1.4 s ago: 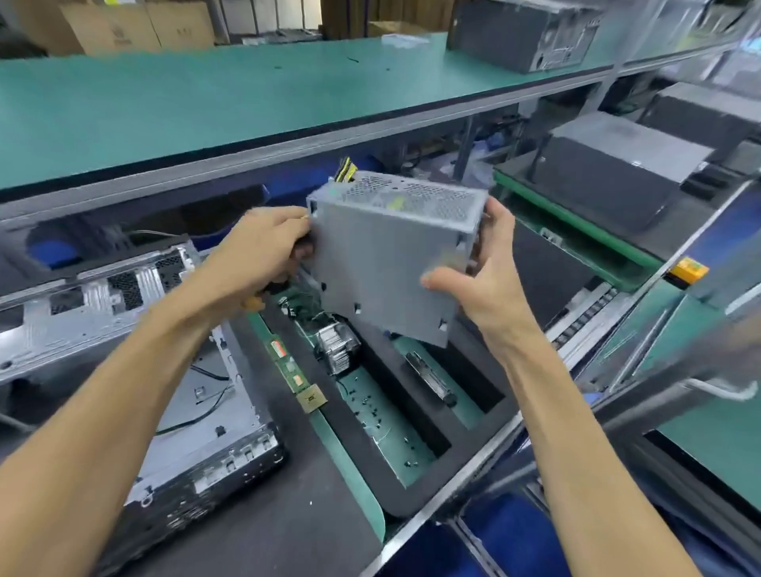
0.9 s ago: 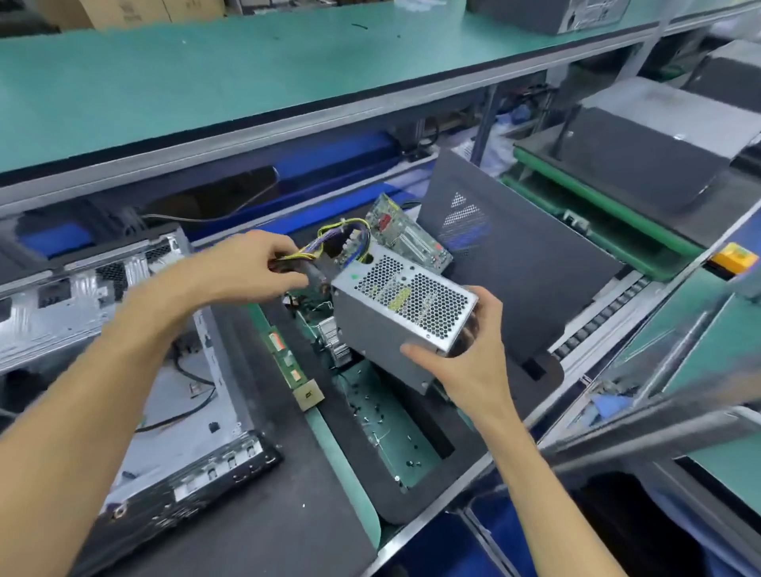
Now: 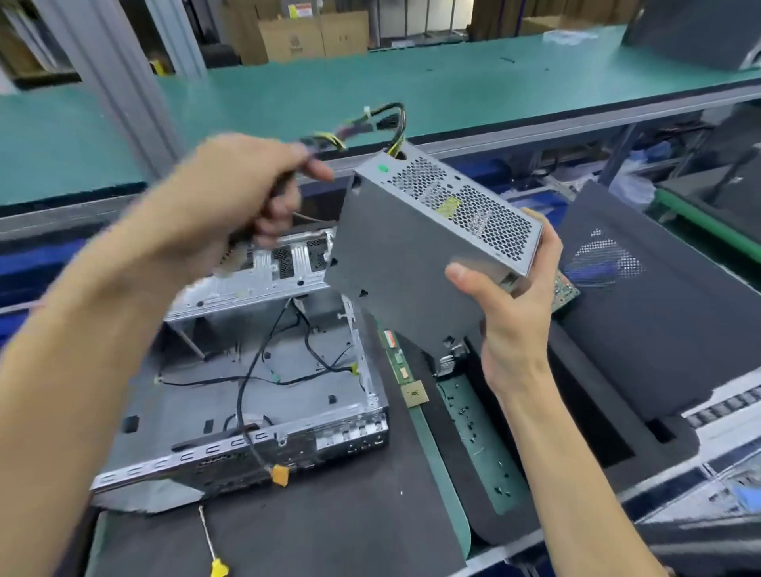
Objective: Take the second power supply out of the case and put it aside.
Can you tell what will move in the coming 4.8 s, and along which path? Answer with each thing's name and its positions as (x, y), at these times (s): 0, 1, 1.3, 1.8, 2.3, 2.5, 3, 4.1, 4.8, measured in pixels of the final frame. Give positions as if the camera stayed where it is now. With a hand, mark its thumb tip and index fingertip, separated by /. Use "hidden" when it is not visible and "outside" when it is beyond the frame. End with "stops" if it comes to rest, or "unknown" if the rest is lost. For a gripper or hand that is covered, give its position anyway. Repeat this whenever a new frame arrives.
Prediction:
gray power supply with cables: (428, 244) (594, 371) (558, 377) (546, 385) (543, 379) (568, 380) stops
open computer case: (244, 369) (244, 369) (244, 369) (244, 369) (244, 369) (244, 369) (243, 361) (225, 291) (238, 277)
left hand: (309, 151)/(328, 185) (568, 327)/(549, 347) (528, 344)/(525, 353) (518, 348)/(510, 357) (489, 321)/(500, 319) (453, 299)/(475, 301) (111, 358)/(45, 350) (32, 226)/(41, 191) (58, 247)/(101, 202)
right hand: (448, 271)/(508, 219) (594, 405)/(677, 375) (572, 412)/(637, 375) (566, 410)/(612, 388) (600, 356)/(596, 344) (518, 314)/(508, 306) (341, 331)/(362, 314) (302, 403)/(316, 392) (216, 403)/(217, 412)

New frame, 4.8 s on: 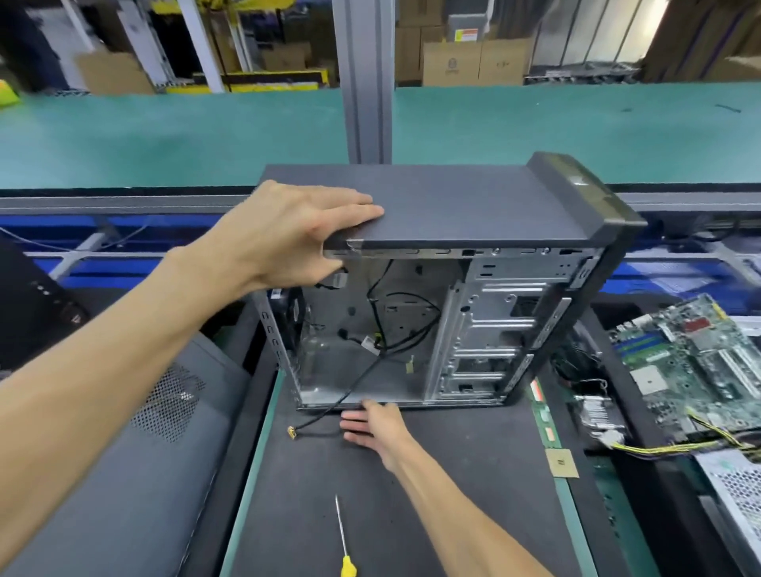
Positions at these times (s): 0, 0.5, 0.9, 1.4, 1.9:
open computer case: (422, 292) (408, 289) (397, 291) (399, 293) (401, 295)
left hand: (340, 244)/(376, 211) (332, 250)/(325, 196) (223, 232)/(280, 244) (223, 221)/(281, 237) (253, 272)/(263, 276)
right hand: (363, 400)/(357, 407) (502, 395)/(503, 423) (544, 317)/(559, 304) (538, 318)/(556, 307) (539, 321)/(544, 307)

